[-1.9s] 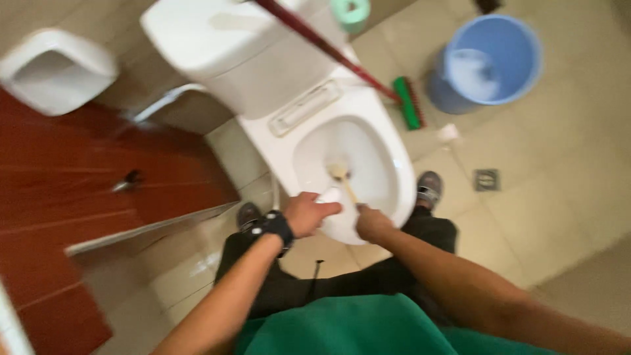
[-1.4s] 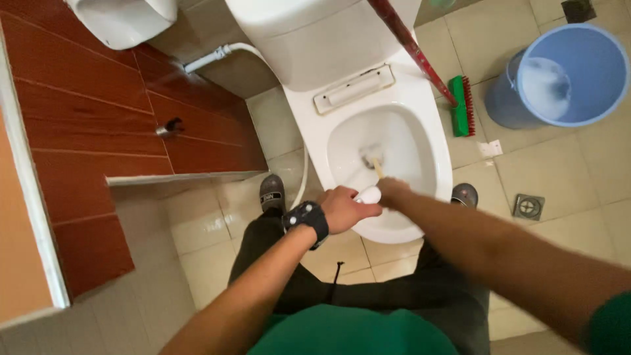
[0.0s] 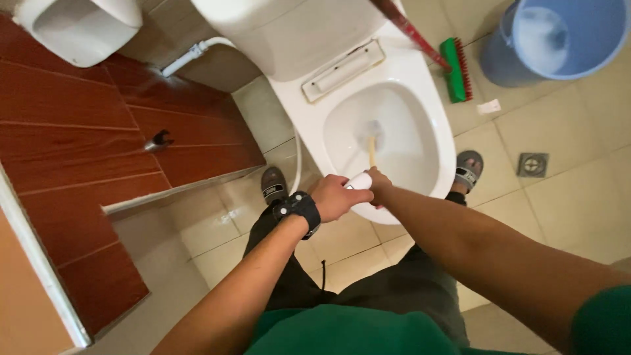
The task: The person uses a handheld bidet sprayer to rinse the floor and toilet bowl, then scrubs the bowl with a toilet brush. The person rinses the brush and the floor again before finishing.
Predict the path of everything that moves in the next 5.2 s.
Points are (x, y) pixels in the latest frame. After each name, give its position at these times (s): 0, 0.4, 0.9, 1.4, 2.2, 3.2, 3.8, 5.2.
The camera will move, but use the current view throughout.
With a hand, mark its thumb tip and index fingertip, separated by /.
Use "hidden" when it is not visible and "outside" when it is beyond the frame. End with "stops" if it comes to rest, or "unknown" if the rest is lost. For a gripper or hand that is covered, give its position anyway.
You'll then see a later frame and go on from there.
white handheld bidet sprayer: (357, 183) (349, 190) (354, 186) (352, 195) (361, 204) (346, 189) (346, 186) (352, 178)
cream and red toilet brush: (373, 162) (364, 168) (376, 141) (380, 186) (386, 175) (388, 172) (377, 167) (389, 172)
left hand: (375, 198)/(353, 204) (370, 204)/(347, 209) (371, 202)/(351, 206) (370, 209)/(351, 213) (386, 220)/(359, 217) (359, 196)/(343, 211) (366, 192)/(340, 207) (363, 187)/(340, 193)
right hand: (364, 191)/(366, 181) (365, 176)/(364, 182) (370, 166)/(373, 168) (390, 204)/(390, 207) (388, 183)/(387, 203) (393, 182)/(393, 193) (375, 171)/(374, 179) (383, 180)/(385, 180)

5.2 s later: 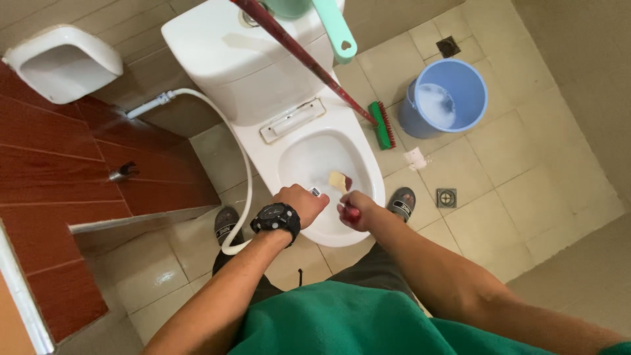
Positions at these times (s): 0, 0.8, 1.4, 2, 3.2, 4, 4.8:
white handheld bidet sprayer: (315, 192) (309, 194) (322, 187) (323, 193) (309, 189) (312, 188) (301, 196)
cream and red toilet brush: (345, 194) (344, 185) (353, 192) (360, 196) (361, 199) stops
left hand: (324, 197)/(306, 207) (320, 199)/(299, 206) (331, 192)/(314, 202) (331, 197)/(314, 204) (319, 195)/(303, 201) (321, 193)/(304, 201) (309, 201)/(294, 207)
right hand: (341, 202)/(342, 202) (334, 199)/(333, 198) (346, 207)/(344, 206) (355, 213)/(353, 211) (357, 219)/(355, 219) (360, 223)/(359, 223) (361, 221)/(360, 222)

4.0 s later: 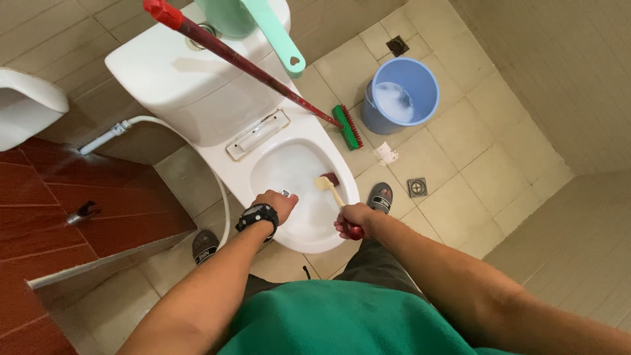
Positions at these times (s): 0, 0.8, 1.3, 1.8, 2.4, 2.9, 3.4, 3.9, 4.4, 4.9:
white handheld bidet sprayer: (286, 194) (276, 203) (287, 205) (301, 214) (295, 200) (294, 192) (293, 193) (289, 190) (290, 190) (293, 200)
cream and red toilet brush: (339, 202) (339, 200) (339, 198) (331, 190) (332, 189) (334, 190) (335, 188) (338, 193) (342, 194) (336, 199)
left hand: (295, 198)/(280, 207) (285, 207)/(271, 216) (296, 213)/(279, 217) (312, 218)/(294, 222) (304, 203)/(288, 211) (304, 198)/(288, 207) (303, 198)/(287, 207) (298, 194)/(283, 204) (299, 195)/(283, 204) (301, 203)/(285, 209)

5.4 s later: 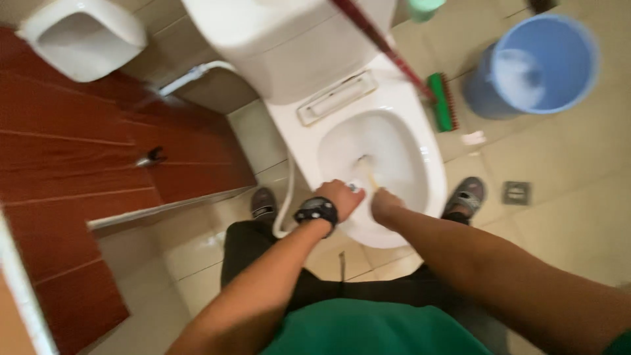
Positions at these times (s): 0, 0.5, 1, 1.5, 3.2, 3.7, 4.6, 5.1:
white handheld bidet sprayer: (353, 187) (344, 176) (331, 183) (358, 183) (327, 177) (347, 162) (510, 196) (498, 279)
cream and red toilet brush: (375, 184) (364, 177) (406, 181) (376, 181) (359, 173) (376, 180) (532, 136) (537, 192)
left hand: (366, 189)/(345, 196) (361, 182)/(339, 188) (350, 185)/(335, 194) (370, 187)/(350, 198) (350, 177)/(325, 191) (367, 167)/(340, 174) (546, 209)/(480, 214) (528, 308)/(461, 291)
right hand: (379, 210)/(384, 202) (365, 188)/(364, 187) (428, 197)/(426, 194) (370, 192)/(370, 201) (351, 170)/(354, 180) (375, 201)/(378, 202) (495, 156)/(492, 157) (519, 193)/(522, 202)

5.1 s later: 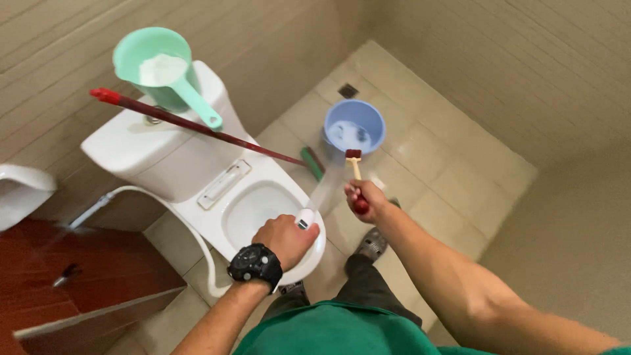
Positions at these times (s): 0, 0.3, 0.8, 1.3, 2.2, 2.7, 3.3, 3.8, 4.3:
white handheld bidet sprayer: (305, 219) (318, 252) (320, 243) (322, 276) (273, 270) (280, 254) (298, 249) (305, 255) (294, 247)
cream and red toilet brush: (357, 177) (395, 258) (409, 334) (401, 282) (406, 314) (387, 290) (394, 241) (390, 257) (369, 237)
left hand: (316, 224)/(298, 238) (324, 261)/(304, 264) (335, 256)/(317, 258) (339, 288)/(317, 289) (288, 272)/(273, 294) (289, 267)/(277, 271) (295, 267)/(277, 263) (301, 269)/(282, 266) (290, 265)/(287, 265)
right hand: (349, 182)/(353, 187) (381, 269)/(382, 275) (394, 337)/(396, 338) (388, 299)/(388, 299) (395, 329)/(396, 331) (377, 299)/(377, 302) (387, 244)/(390, 239) (378, 258)/(383, 262) (353, 242)/(354, 242)

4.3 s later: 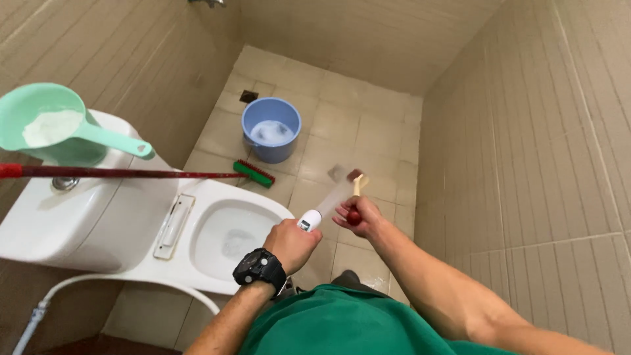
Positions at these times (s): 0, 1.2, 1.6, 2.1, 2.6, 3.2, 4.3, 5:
white handheld bidet sprayer: (309, 221) (246, 240) (279, 270) (352, 352) outside outside outside (314, 291)
cream and red toilet brush: (356, 193) (386, 249) (371, 256) (376, 265) (374, 328) outside outside (396, 296)
left hand: (314, 235)/(310, 241) (262, 255)/(243, 261) (295, 287)/(273, 287) outside outside outside outside (324, 304)/(315, 302)
right hand: (346, 205)/(346, 205) (380, 266)/(383, 262) (366, 275)/(368, 270) (360, 270)/(358, 264) (367, 341)/(372, 341) outside outside (388, 295)/(388, 295)

